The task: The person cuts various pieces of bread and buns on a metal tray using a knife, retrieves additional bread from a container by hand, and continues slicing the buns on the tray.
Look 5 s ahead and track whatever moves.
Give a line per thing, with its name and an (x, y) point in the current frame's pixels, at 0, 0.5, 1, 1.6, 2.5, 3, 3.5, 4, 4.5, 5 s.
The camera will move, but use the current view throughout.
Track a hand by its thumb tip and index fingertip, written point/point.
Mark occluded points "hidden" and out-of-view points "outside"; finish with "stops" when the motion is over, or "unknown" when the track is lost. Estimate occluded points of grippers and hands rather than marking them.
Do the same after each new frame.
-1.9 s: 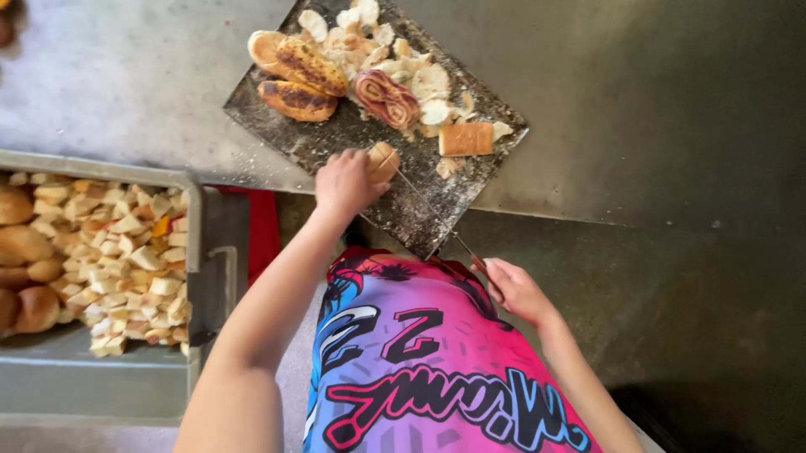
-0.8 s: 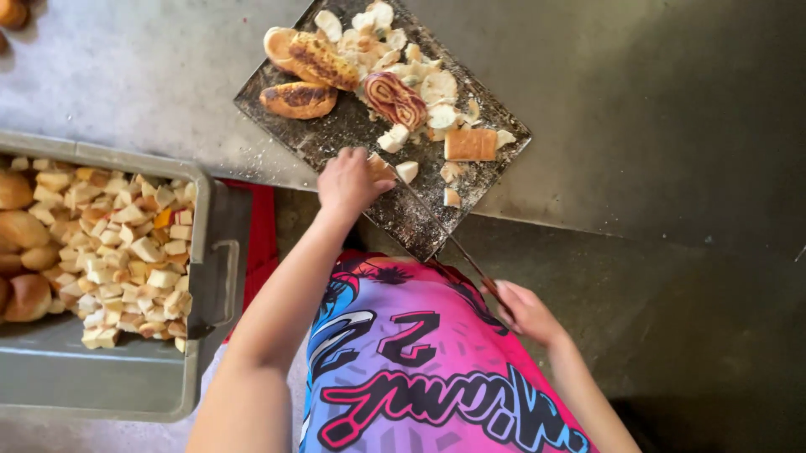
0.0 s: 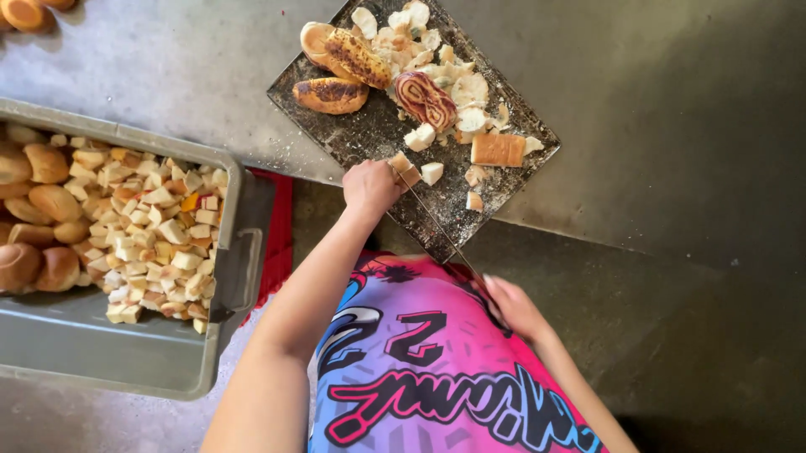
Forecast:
long bread knife: (451, 242) (466, 262) (480, 163) (450, 94) (379, 98) (302, 216) (524, 141) (505, 180) (474, 185) (481, 196)
white bread piece: (399, 170) (406, 173) (426, 167) (441, 172) (367, 190) hidden hidden hidden hidden hidden
golden speckled long bun: (358, 59) (358, 59) (358, 59) (358, 59) (358, 59) (358, 59) (400, 60) (404, 155) (413, 162) (413, 162)
dark toasted long bun: (330, 94) (330, 94) (330, 94) (330, 94) (330, 94) (330, 94) (330, 94) (330, 94) (376, 96) (399, 112)
left hand: (400, 184)/(386, 180) (399, 183)/(382, 174) (425, 139)/(425, 126) (416, 209)/(436, 136) (369, 225)/(346, 178) (161, 273)/(74, 242) (392, 70)/(406, 30) (417, 180)/(412, 146) (376, 116)/(356, 85) (390, 141)/(378, 99)
right hand: (490, 280)/(474, 290) (506, 303)/(490, 308) (468, 218)/(480, 204) (456, 190)/(467, 176) (370, 211)/(371, 172) (309, 267)/(301, 249) (504, 239)/(504, 229) (499, 250)/(500, 239) (490, 266)/(492, 255) (501, 269)/(495, 262)

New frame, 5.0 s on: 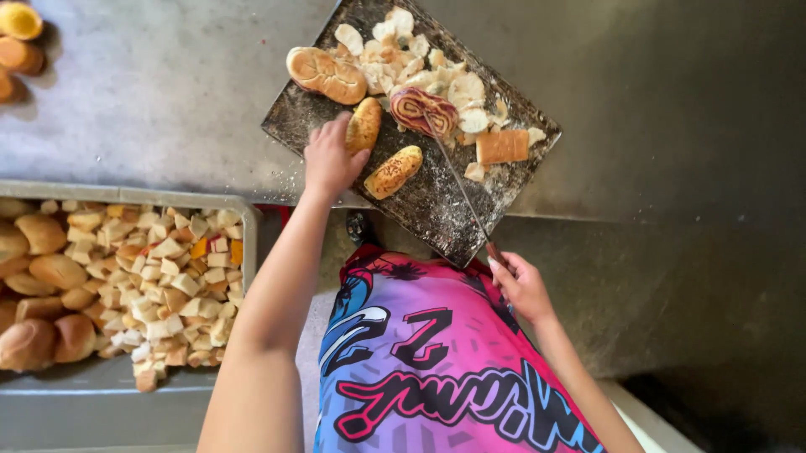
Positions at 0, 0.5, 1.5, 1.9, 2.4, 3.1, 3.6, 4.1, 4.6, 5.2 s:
long bread knife: (465, 195) (438, 200) (434, 188) (426, 202) (434, 217) (421, 210) (417, 213) (423, 204) (368, 162) (448, 221)
golden speckled long bun: (393, 172) (374, 175) (373, 170) (374, 168) (373, 168) (374, 177) (370, 176) stops
dark toasted long bun: (361, 128) (357, 148) (361, 145) (350, 151) (347, 151) (361, 149) stops
left hand: (365, 155)/(347, 117) (378, 184)/(355, 130) (377, 181)/(362, 140) (370, 175)/(358, 144) (365, 173)/(357, 144) (374, 181)/(356, 154) (361, 176)/(349, 158) (378, 189)/(348, 157) (364, 185)/(349, 164) (375, 189)/(341, 152)
right hand: (495, 265)/(489, 259) (486, 248)/(475, 259) (479, 231)/(466, 247) (474, 243)/(464, 259) (479, 256)/(469, 274) (467, 249)/(458, 268) (459, 252)/(454, 268) (466, 246)/(455, 263) (413, 207)/(410, 225) (500, 267)/(485, 283)

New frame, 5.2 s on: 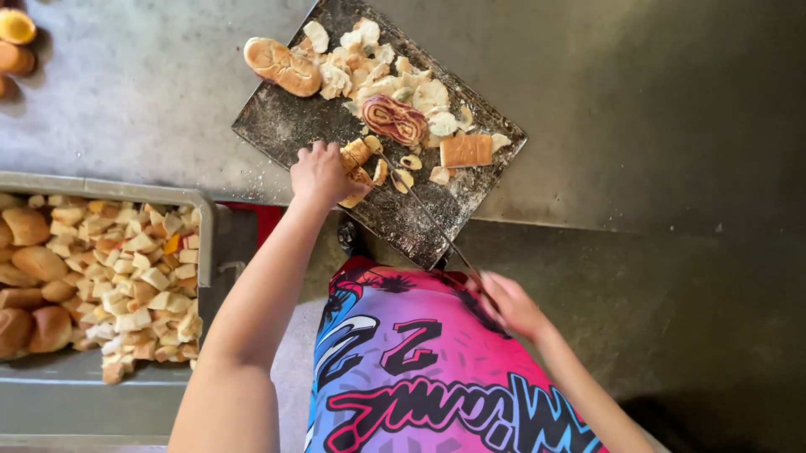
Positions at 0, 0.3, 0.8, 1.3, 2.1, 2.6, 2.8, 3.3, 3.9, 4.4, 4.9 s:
long bread knife: (437, 229) (397, 214) (368, 192) (435, 232) (380, 216) (447, 247) (400, 225) (347, 177) (451, 249) (399, 210) (391, 218)
left hand: (365, 195)/(333, 156) (357, 199)/(334, 160) (348, 193)/(334, 169) (358, 206)/(327, 165) (348, 192)/(335, 180) (360, 198)/(326, 168) (354, 195)/(329, 172) (342, 185)/(333, 180) (354, 192)/(329, 176) (350, 192)/(327, 175) (353, 189)/(332, 181)
right hand: (486, 277)/(471, 292) (437, 250)/(428, 268) (411, 238)/(411, 252) (483, 275)/(472, 292) (414, 250)/(414, 272) (491, 283)/(479, 300) (443, 256)/(436, 274) (397, 220)/(397, 242) (499, 283)/(491, 302) (453, 246)/(444, 264) (447, 251)/(441, 272)

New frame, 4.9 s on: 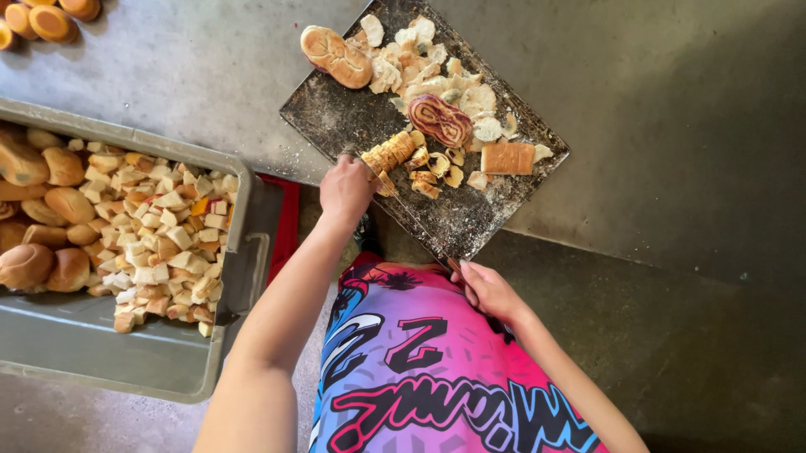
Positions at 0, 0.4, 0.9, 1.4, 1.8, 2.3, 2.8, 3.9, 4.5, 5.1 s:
long bread knife: (414, 221) (406, 216) (418, 231) (431, 255) (453, 239) (405, 220) (396, 208) (437, 251) (445, 102) (474, 96)
golden speckled long bun: (387, 185) (380, 190) (382, 191) (419, 187) (419, 187) (419, 187) (419, 187) (419, 187) (445, 183) (459, 180)
dark toasted long bun: (387, 154) (386, 157) (390, 156) (388, 161) (390, 155) (394, 158) (393, 156) (396, 166) (422, 157) (449, 169)
left hand: (380, 187)/(361, 176) (376, 188)/(363, 181) (362, 176)/(359, 176) (360, 190)/(351, 177) (358, 185)/(352, 178) (347, 165)/(347, 166) (356, 174)/(354, 168) (360, 177)/(352, 172) (405, 204)/(422, 128) (435, 209)/(453, 141)
right hand: (466, 263)/(456, 283) (454, 263)/(448, 283) (464, 276)/(460, 298) (493, 293)/(485, 312) (499, 283)/(486, 302) (452, 264)/(444, 283) (440, 251)/(433, 271) (491, 289)/(482, 310) (453, 192)/(472, 182) (457, 176)/(469, 173)

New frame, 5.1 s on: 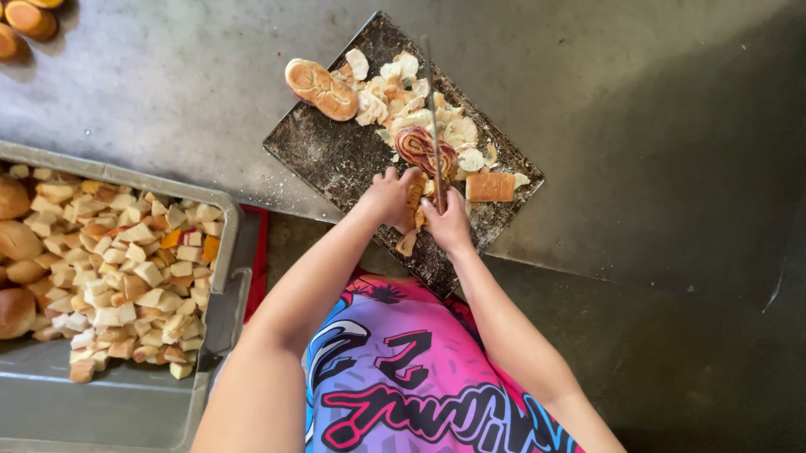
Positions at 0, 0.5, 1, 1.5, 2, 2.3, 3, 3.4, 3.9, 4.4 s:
long bread knife: (435, 128) (464, 96) (224, 170) (263, 227) (542, 164) (501, 185) (479, 157) (534, 193) (447, 208) (428, 227)
golden speckled long bun: (424, 208) (436, 192) (152, 224) hidden hidden hidden hidden hidden hidden hidden
dark toasted long bun: (414, 196) (427, 190) (215, 227) hidden hidden hidden hidden hidden hidden hidden
red swirl bread roll: (426, 151) (426, 151) (426, 151) (426, 151) (426, 151) (426, 151) (426, 151) (418, 141) (398, 174) (379, 178)
small bread scrap: (405, 244) (405, 244) (411, 236) (417, 229) (422, 222) hidden hidden hidden hidden hidden
left hand: (403, 236)/(417, 170) (425, 218)/(425, 156) (249, 250)/(170, 196) (167, 308)/(72, 270) (420, 242)/(432, 188) (420, 217)/(425, 209) (303, 199)/(267, 158) (414, 142)/(426, 122) (419, 214)/(373, 159) (379, 211)/(360, 139)
right hand: (423, 203)/(435, 200) (440, 189)/(449, 185) (234, 219)/(227, 173) (266, 255)/(259, 224) (504, 254)/(509, 251) (481, 264)/(484, 262) (463, 248)/(467, 244) (495, 273)/(499, 270) (476, 278)/(464, 284) (469, 280)/(454, 296)

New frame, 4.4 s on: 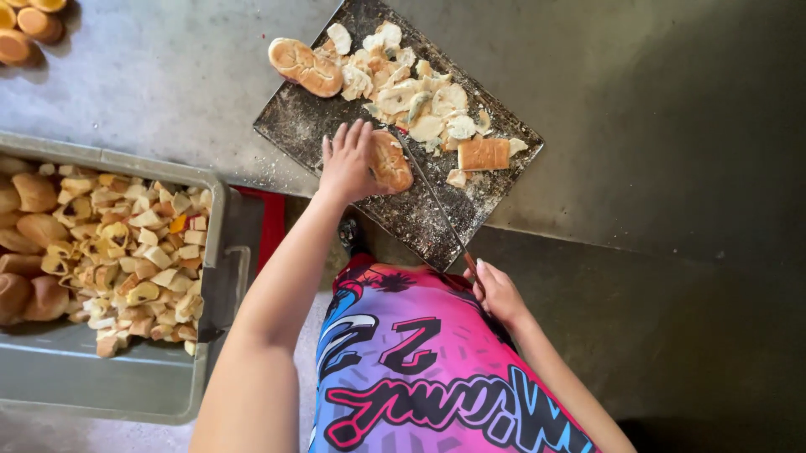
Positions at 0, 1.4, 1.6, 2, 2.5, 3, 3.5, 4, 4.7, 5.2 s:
long bread knife: (440, 208) (409, 204) (386, 165) (437, 242) (456, 214) (419, 195) (417, 193) (411, 201) (425, 222) (395, 202)
red swirl bread roll: (385, 161) (384, 160) (382, 158) (384, 164) (376, 157) (363, 157) stops
left hand: (388, 194)/(365, 121) (387, 192)/(361, 135) (384, 189)/(362, 136) (375, 183)/(371, 125) (370, 182)/(375, 140) (369, 184)/(371, 141) (373, 185)/(357, 149) (366, 174)/(359, 152) (370, 188)/(347, 143) (368, 178)/(352, 160)
right hand: (483, 261)/(468, 276) (443, 253)/(437, 271) (425, 223)/(421, 240) (495, 302)/(482, 314) (495, 266)/(479, 281) (460, 243)/(448, 261) (460, 242)/(450, 258) (452, 240)/(446, 261) (468, 257)/(459, 277) (436, 244)/(432, 265)

